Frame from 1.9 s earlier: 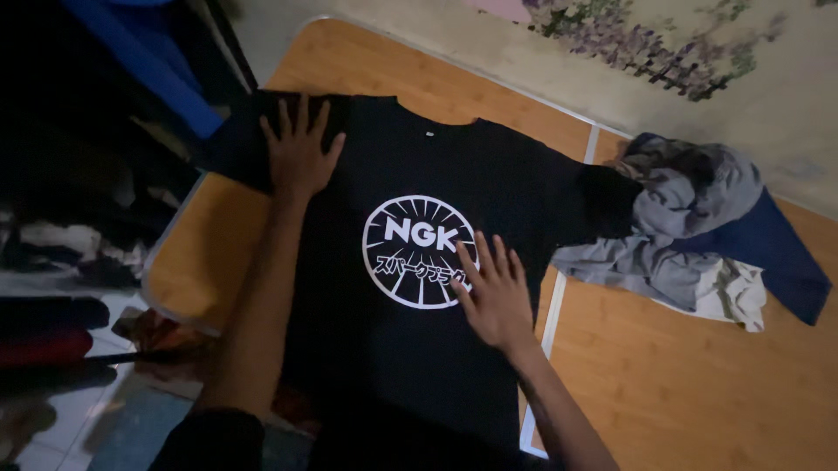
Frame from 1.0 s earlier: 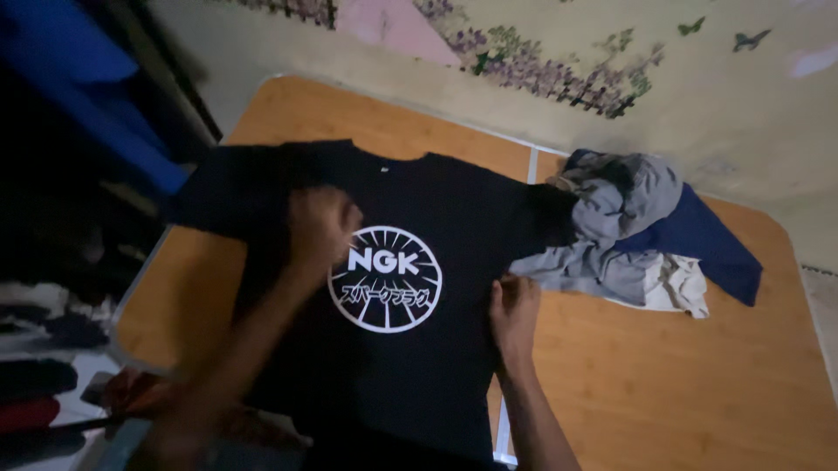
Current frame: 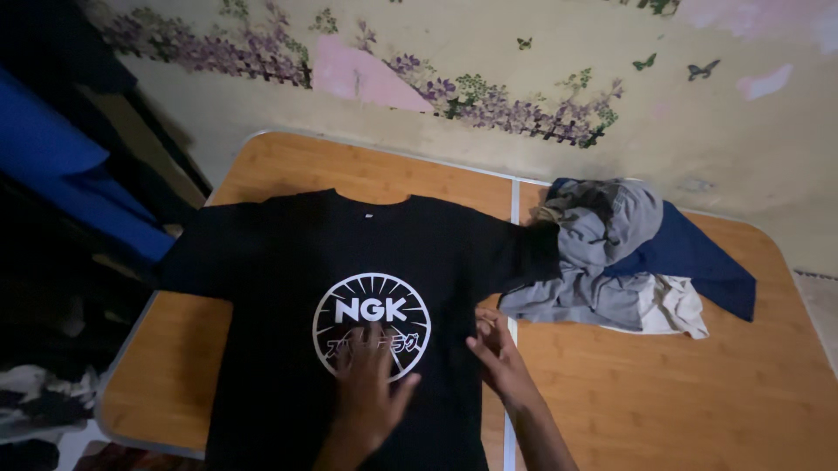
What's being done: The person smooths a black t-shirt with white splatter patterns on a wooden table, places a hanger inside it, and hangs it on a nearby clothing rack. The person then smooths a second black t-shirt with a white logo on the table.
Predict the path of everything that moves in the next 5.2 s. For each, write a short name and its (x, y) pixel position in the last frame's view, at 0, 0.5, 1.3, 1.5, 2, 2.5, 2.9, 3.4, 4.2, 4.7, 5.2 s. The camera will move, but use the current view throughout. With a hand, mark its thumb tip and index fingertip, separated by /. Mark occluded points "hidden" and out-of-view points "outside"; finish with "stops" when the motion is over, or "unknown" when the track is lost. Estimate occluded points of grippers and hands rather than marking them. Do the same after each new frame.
left hand: (414, 382)/(388, 339) (459, 377)/(439, 337) (436, 356)/(433, 331) (435, 356)/(435, 331) (437, 352)/(432, 325) (438, 353)/(436, 331) (439, 352)/(436, 328) (441, 350)/(439, 328) (448, 354)/(441, 328) stops
right hand: (468, 339)/(482, 313) (478, 336)/(481, 317) (487, 328)/(489, 323) (499, 346)/(486, 344) (472, 465)/(480, 460) outside outside outside outside outside outside

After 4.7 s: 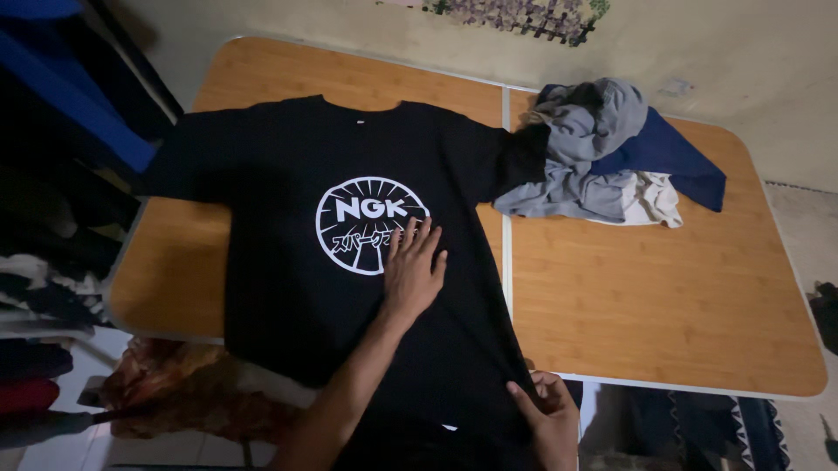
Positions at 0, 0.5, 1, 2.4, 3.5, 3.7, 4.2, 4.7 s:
black t-shirt with white NGK logo: (361, 237) (361, 238) (362, 237) (365, 228) (365, 223) stops
left hand: (445, 253)/(436, 229) (446, 254)/(437, 230) (445, 255)/(436, 229) (444, 257)/(431, 222) (290, 149)/(256, 119) (289, 147)/(255, 119) (286, 146)/(254, 117) (306, 163)/(277, 137)
right hand: (513, 387)/(525, 380) (511, 385)/(502, 373) (565, 367)/(564, 388) (464, 153)/(476, 126) (437, 117)/(465, 90) (377, 182)/(383, 148) (421, 163)/(431, 134) (420, 166)/(431, 136)

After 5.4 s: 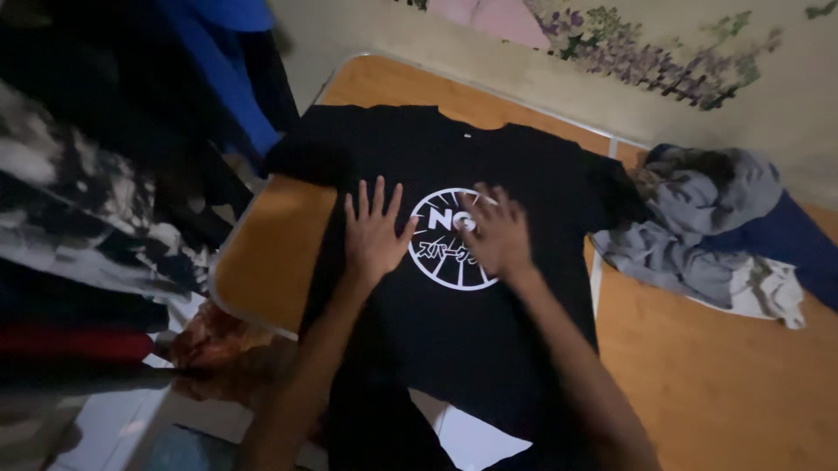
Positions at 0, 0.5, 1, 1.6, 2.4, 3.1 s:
left hand: (416, 219)/(396, 185) (449, 220)/(430, 186) (395, 196)/(380, 162) (394, 199)/(377, 167) (476, 253)/(475, 220) (327, 287)/(319, 253)
right hand: (460, 224)/(468, 192) (498, 200)/(513, 169) (500, 197)/(516, 168) (479, 210)/(488, 180) (528, 196)/(542, 167) (517, 191)/(528, 166)

